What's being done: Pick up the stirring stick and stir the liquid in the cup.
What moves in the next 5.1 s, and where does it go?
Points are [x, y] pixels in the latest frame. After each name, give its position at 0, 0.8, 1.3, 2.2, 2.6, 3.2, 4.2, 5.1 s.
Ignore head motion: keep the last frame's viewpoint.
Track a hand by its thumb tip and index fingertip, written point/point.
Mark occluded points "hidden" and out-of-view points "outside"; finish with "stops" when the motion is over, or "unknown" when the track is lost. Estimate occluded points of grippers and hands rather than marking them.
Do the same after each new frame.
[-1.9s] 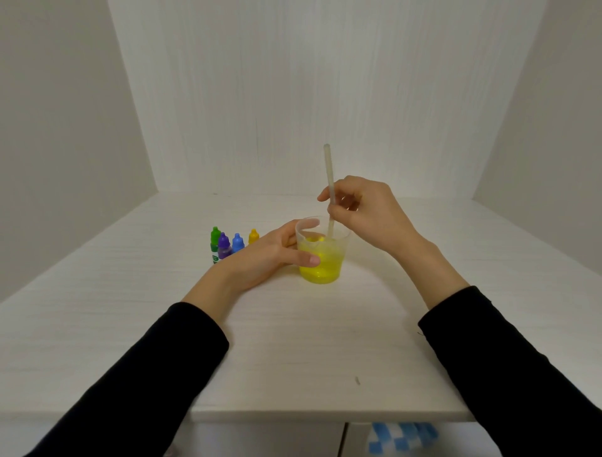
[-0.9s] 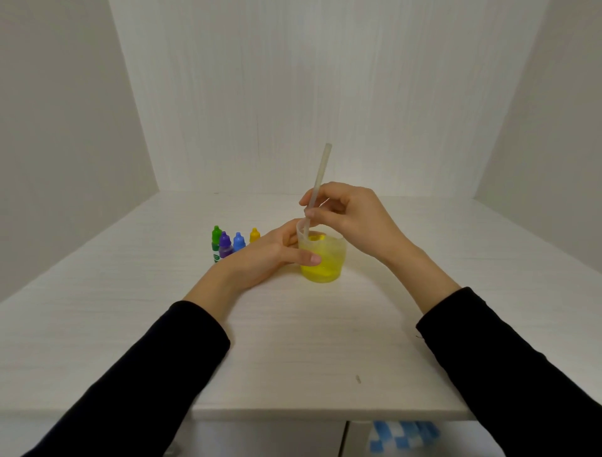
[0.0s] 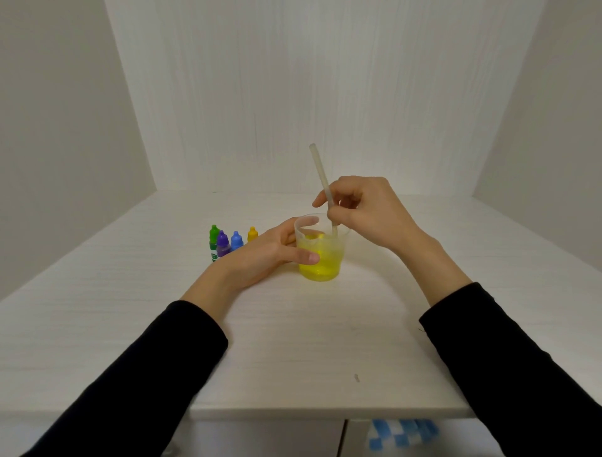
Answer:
translucent stirring stick: [331, 202] [311, 201] [328, 198] [317, 201] [311, 201] [333, 199] [311, 200] [331, 199]
right hand: [330, 214]/[314, 208] [307, 207]/[299, 202] [325, 201]/[315, 196] [310, 215]/[303, 210] [308, 208]/[301, 202] [330, 202]/[317, 198] [305, 209]/[299, 203] [329, 201]/[319, 198]

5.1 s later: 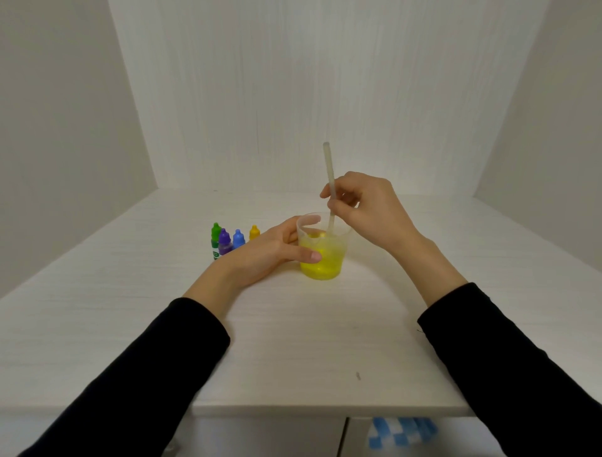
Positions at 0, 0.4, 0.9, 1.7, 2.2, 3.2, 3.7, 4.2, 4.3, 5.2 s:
translucent stirring stick: [333, 198] [333, 200] [315, 201] [327, 200] [333, 201] [316, 201] [328, 201] [334, 202] [331, 201] [320, 199]
right hand: [331, 199]/[321, 197] [332, 208]/[319, 207] [310, 209]/[304, 204] [324, 200]/[315, 197] [331, 211]/[318, 208] [312, 202]/[306, 196] [326, 200]/[318, 197] [332, 210]/[319, 208] [329, 212]/[317, 210] [316, 202]/[308, 196]

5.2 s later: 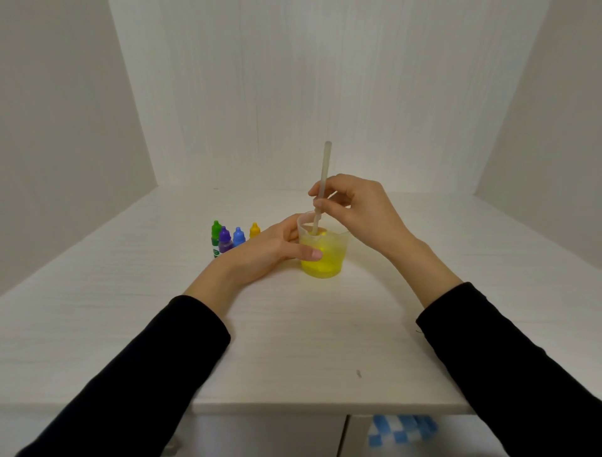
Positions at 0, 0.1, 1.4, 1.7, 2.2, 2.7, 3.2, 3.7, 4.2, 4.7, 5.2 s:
translucent stirring stick: [321, 197] [326, 196] [316, 195] [321, 195] [342, 193] [331, 196] [317, 195] [327, 195] [330, 198] [320, 197] [321, 196]
right hand: [316, 200]/[309, 194] [321, 199]/[312, 193] [306, 205]/[310, 202] [315, 200]/[315, 196] [336, 196]/[329, 194] [325, 211]/[318, 209] [310, 203]/[308, 199] [320, 197]/[316, 196] [321, 200]/[312, 197] [311, 203]/[309, 205] [318, 206]/[313, 200]

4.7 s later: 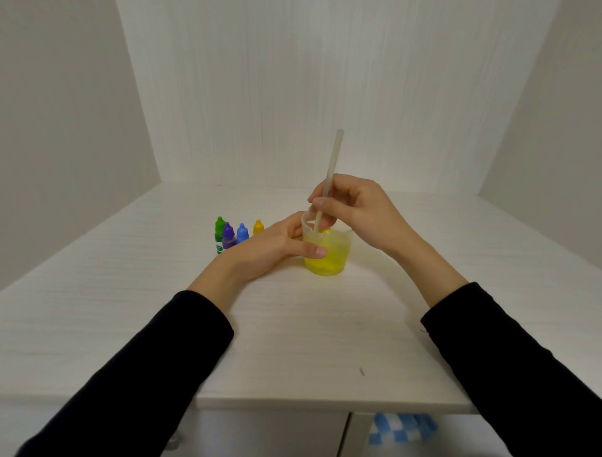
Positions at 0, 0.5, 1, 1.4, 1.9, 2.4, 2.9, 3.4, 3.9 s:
translucent stirring stick: [325, 194] [325, 194] [341, 194] [332, 196] [320, 195] [328, 197] [335, 199] [322, 195] [321, 197]
right hand: [316, 200]/[314, 203] [323, 203]/[317, 197] [340, 203]/[328, 196] [333, 214]/[318, 205] [313, 207]/[309, 201] [327, 202]/[316, 197] [333, 209]/[315, 202] [315, 210]/[309, 202] [318, 202]/[312, 197]

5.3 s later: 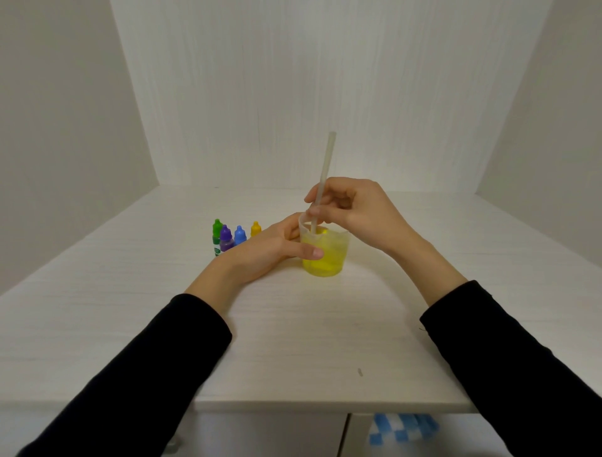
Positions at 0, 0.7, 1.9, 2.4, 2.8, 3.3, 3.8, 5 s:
translucent stirring stick: [320, 196] [330, 196] [315, 198] [334, 196] [328, 198] [313, 199] [328, 198] [309, 200]
right hand: [312, 210]/[306, 203] [326, 200]/[313, 191] [312, 207]/[305, 200] [330, 201]/[315, 192] [319, 213]/[310, 203] [309, 207]/[302, 201] [325, 200]/[312, 194] [305, 206]/[299, 200]

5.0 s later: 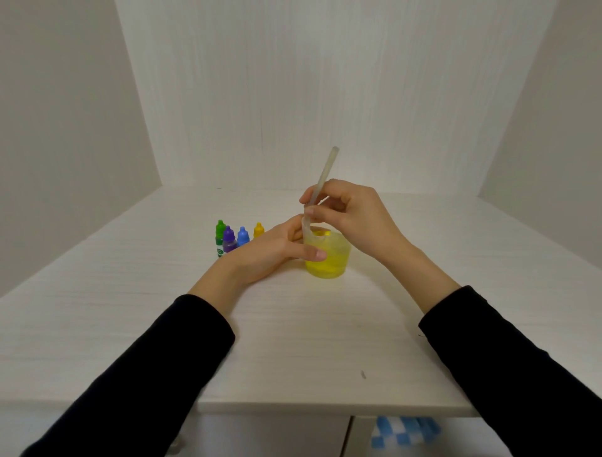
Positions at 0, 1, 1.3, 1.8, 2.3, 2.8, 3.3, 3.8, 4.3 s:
translucent stirring stick: [312, 202] [331, 199] [319, 200] [327, 201] [342, 200] [324, 199] [318, 200] [338, 200] [330, 198]
right hand: [308, 208]/[302, 202] [322, 214]/[318, 211] [313, 210]/[307, 204] [323, 203]/[316, 199] [336, 207]/[325, 203] [314, 213]/[311, 208] [313, 206]/[307, 201] [332, 205]/[322, 202] [319, 212]/[316, 209]

